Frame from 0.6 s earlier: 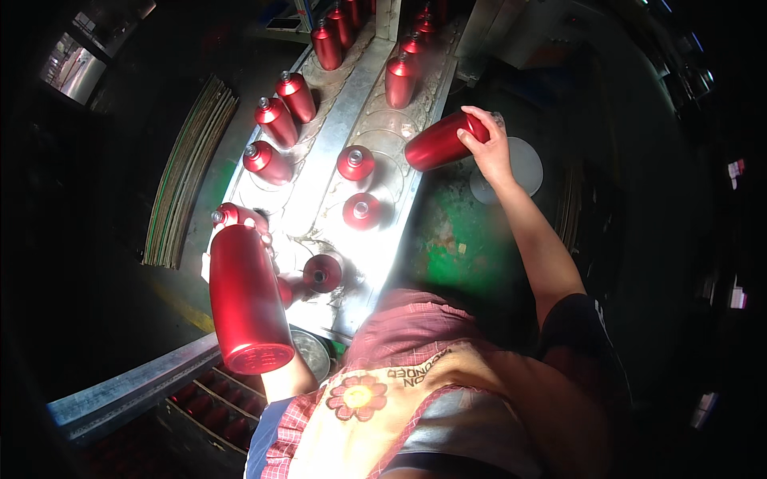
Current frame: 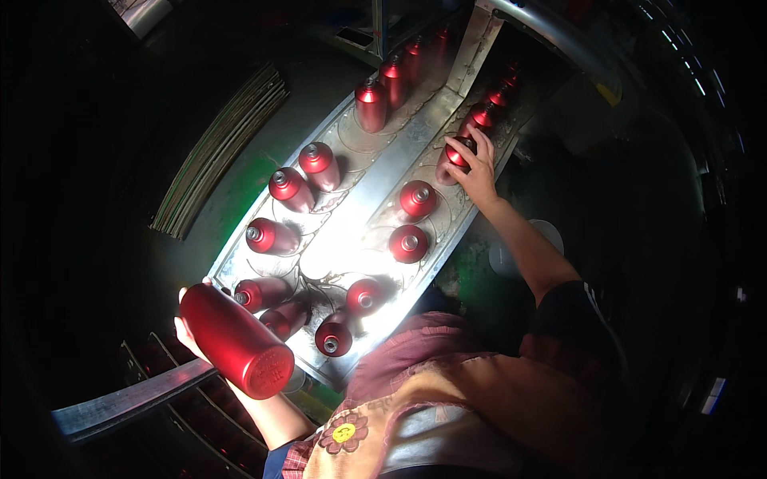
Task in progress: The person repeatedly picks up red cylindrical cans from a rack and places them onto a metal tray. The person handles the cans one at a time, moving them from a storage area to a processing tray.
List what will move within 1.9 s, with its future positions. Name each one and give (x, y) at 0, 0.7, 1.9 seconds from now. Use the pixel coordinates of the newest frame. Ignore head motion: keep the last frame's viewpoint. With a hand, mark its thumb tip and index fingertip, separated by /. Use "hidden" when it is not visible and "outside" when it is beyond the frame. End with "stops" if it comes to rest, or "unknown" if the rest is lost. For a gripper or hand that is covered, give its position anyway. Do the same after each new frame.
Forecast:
red metal can: (235, 340) (329, 146) (318, 157)
red metal can: (455, 159) (475, 140) (449, 146)
left hand: (185, 312)/(193, 279) (338, 139)/(324, 126) (394, 280)/(386, 260)
right hand: (447, 167)/(447, 140) (470, 135)/(471, 125) (424, 198)/(421, 172)

